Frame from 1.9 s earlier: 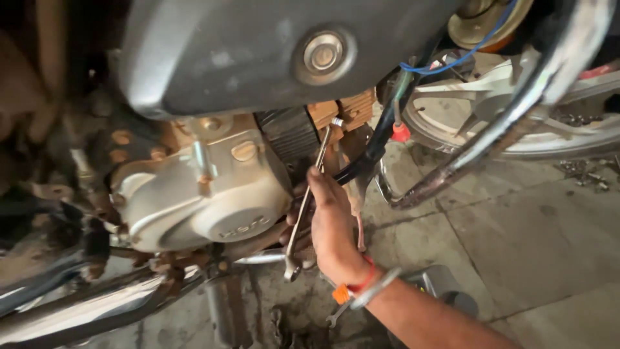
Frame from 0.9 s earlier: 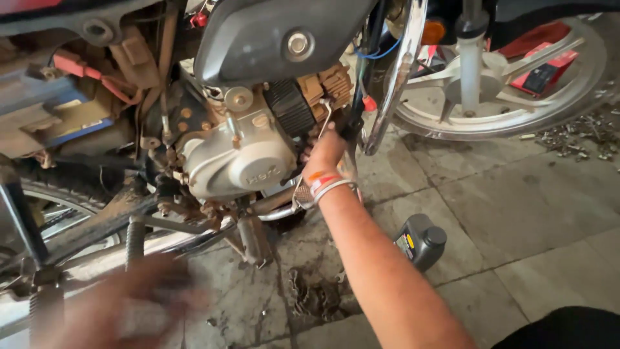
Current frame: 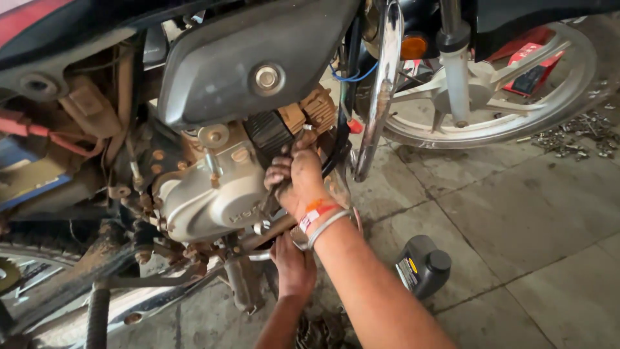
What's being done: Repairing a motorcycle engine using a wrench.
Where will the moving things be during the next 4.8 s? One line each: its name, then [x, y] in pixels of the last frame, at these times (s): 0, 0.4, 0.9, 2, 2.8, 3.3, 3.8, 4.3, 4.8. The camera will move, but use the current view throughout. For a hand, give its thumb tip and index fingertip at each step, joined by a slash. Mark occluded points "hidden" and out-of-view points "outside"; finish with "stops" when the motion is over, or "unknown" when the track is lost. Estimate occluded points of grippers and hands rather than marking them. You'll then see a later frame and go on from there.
long steel ring wrench: [280, 178] [287, 181] [301, 187] [293, 189] [293, 187] [290, 187] [279, 181] [292, 186] [304, 189]
left hand: [307, 248]/[289, 227] [307, 245]/[293, 229] [304, 253]/[291, 231] [307, 249]/[291, 230] [305, 249]/[299, 234] [306, 251]/[293, 234] [309, 255]/[290, 234] [306, 250]/[296, 233] [312, 254]/[296, 230]
right hand: [293, 145]/[291, 151] [299, 142]/[290, 158] [311, 161]/[299, 174] [301, 141]/[293, 164] [306, 155]/[296, 165] [302, 150]/[296, 162] [293, 147]/[286, 159] [292, 160]/[283, 185] [299, 174]/[292, 200]

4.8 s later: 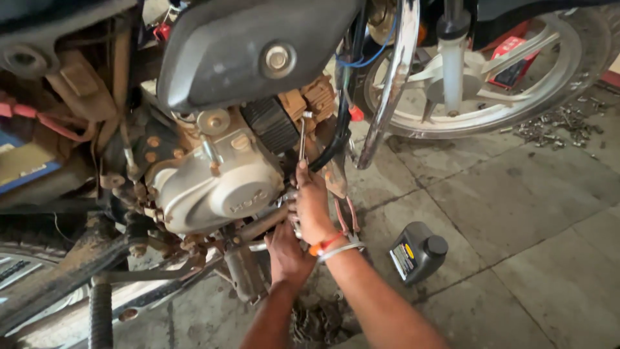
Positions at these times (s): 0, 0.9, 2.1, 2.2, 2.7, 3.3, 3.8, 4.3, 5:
long steel ring wrench: [301, 176] [278, 145] [279, 169] [277, 170] [277, 178] [284, 172] [301, 166] [302, 171] [285, 167]
left hand: [310, 242]/[294, 218] [321, 240]/[286, 214] [323, 242]/[293, 227] [320, 242]/[290, 228] [310, 233]/[302, 214] [286, 230]/[291, 218] [308, 231]/[294, 211] [316, 237]/[299, 220] [312, 238]/[289, 217]
right hand: [300, 160]/[293, 187] [293, 117]/[287, 127] [285, 147]/[278, 164] [282, 147]/[277, 165] [168, 186]/[186, 205] [209, 198]/[233, 217] [247, 219]/[258, 222] [316, 129]/[306, 139] [306, 124]/[301, 134]

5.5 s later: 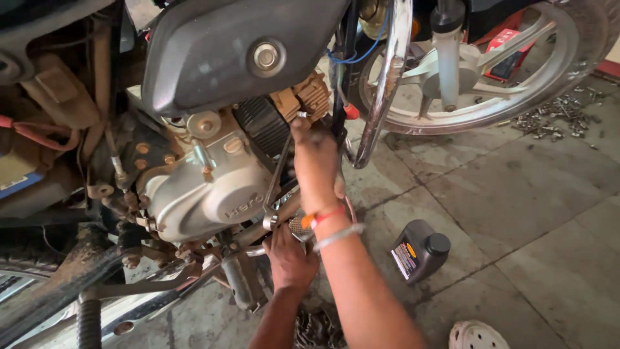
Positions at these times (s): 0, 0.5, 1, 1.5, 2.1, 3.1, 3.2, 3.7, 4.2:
long steel ring wrench: [280, 169] [280, 172] [291, 176] [292, 177] [270, 163] [268, 177] [268, 177] [286, 180] [296, 176]
left hand: [309, 244]/[285, 223] [313, 241]/[287, 219] [303, 237]/[286, 216] [305, 244]/[282, 223] [304, 246]/[278, 223] [318, 247]/[293, 220] [315, 245]/[299, 222] [304, 249]/[290, 229] [311, 245]/[287, 224]
right hand: [298, 119]/[296, 138] [187, 215]/[218, 220] [240, 226]/[244, 224] [296, 137]/[291, 147] [288, 124]/[283, 131] [171, 178]/[178, 192] [177, 199]/[187, 209] [242, 226]/[254, 235] [302, 138]/[293, 145]

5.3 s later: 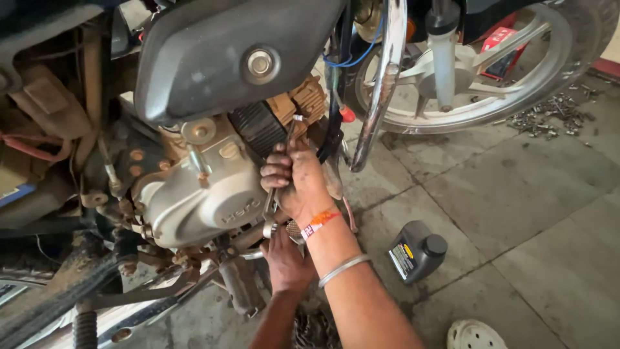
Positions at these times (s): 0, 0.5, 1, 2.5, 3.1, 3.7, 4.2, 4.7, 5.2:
long steel ring wrench: [278, 174] [297, 178] [298, 182] [269, 159] [280, 169] [281, 174] [278, 176] [293, 181] [292, 185]
left hand: [313, 245]/[283, 225] [307, 245]/[285, 226] [317, 249]/[293, 233] [319, 251]/[283, 225] [304, 249]/[283, 226] [306, 247]/[284, 225] [309, 247]/[288, 228] [305, 247]/[288, 231] [319, 250]/[294, 232]
right hand: [287, 148]/[285, 151] [294, 151]/[294, 173] [308, 160]/[293, 175] [284, 128]/[283, 138] [288, 142]/[285, 145] [291, 138]/[287, 146] [291, 140]/[285, 151] [294, 149]/[290, 170] [300, 151]/[289, 172]

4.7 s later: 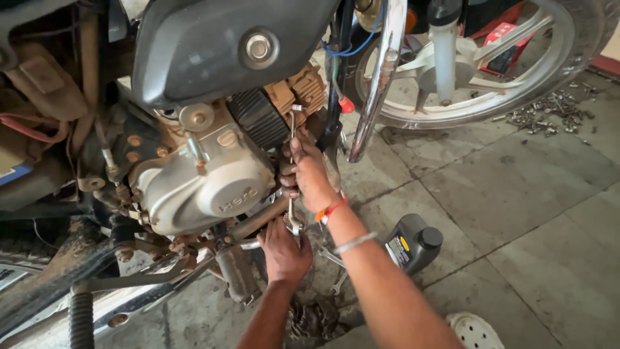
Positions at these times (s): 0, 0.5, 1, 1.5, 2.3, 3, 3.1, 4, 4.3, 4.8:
long steel ring wrench: [292, 169] [291, 172] [270, 155] [278, 140] [282, 168] [296, 170] [285, 171] [278, 166] [291, 166] [287, 172]
left hand: [304, 235]/[286, 219] [318, 239]/[292, 220] [310, 238]/[285, 218] [304, 238]/[279, 216] [306, 238]/[289, 221] [306, 240]/[286, 218] [311, 239]/[290, 219] [303, 237]/[286, 218] stops
right hand: [293, 136]/[288, 157] [299, 138]/[288, 159] [285, 123]/[286, 130] [285, 125]/[292, 126] [286, 128]/[286, 147] [302, 142]/[291, 160] [295, 140]/[288, 153] [283, 127]/[283, 146] [291, 134]/[290, 157] [295, 139]/[288, 157]

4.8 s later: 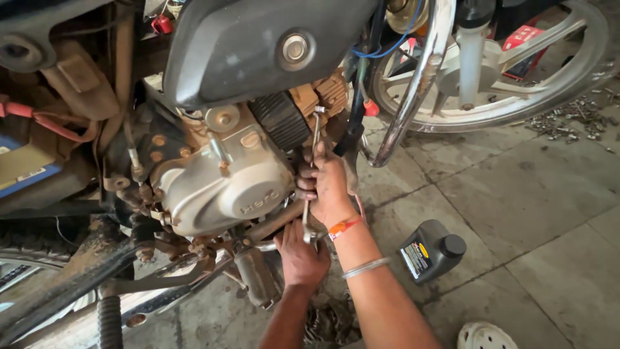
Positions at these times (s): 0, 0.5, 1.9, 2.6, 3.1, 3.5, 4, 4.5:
long steel ring wrench: [311, 174] [294, 168] [286, 150] [299, 165] [314, 167] [294, 148] [298, 165] [305, 165]
left hand: [319, 242]/[303, 222] [321, 240]/[303, 224] [332, 237]/[305, 217] [318, 238]/[303, 223] [318, 238]/[297, 214] [320, 237]/[298, 215] [316, 238]/[302, 222] [324, 241]/[306, 224]
right hand: [320, 140]/[312, 158] [305, 136]/[306, 139] [303, 122]/[303, 132] [307, 132]/[304, 144] [316, 139]/[312, 160] [306, 122]/[305, 129] [310, 133]/[304, 145] [307, 148]/[304, 177]

